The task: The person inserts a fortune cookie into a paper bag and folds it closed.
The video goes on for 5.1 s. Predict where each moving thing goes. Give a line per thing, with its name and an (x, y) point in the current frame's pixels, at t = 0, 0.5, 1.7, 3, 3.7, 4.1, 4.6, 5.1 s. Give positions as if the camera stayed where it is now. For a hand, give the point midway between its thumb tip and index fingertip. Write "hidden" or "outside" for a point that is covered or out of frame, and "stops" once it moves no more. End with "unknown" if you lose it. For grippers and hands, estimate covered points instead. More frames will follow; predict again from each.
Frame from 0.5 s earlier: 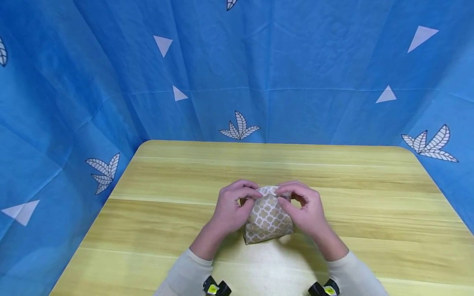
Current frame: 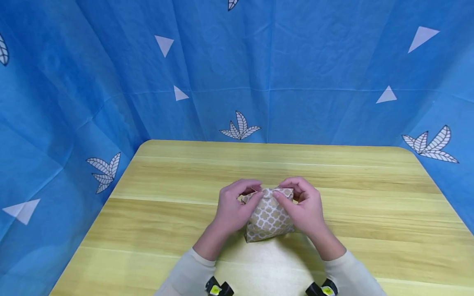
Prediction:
left hand: (264, 189) (262, 186) (268, 188) (260, 185) (259, 182) (250, 180) (246, 180) (251, 180)
right hand: (279, 190) (281, 192) (274, 191) (280, 187) (282, 189) (287, 186) stops

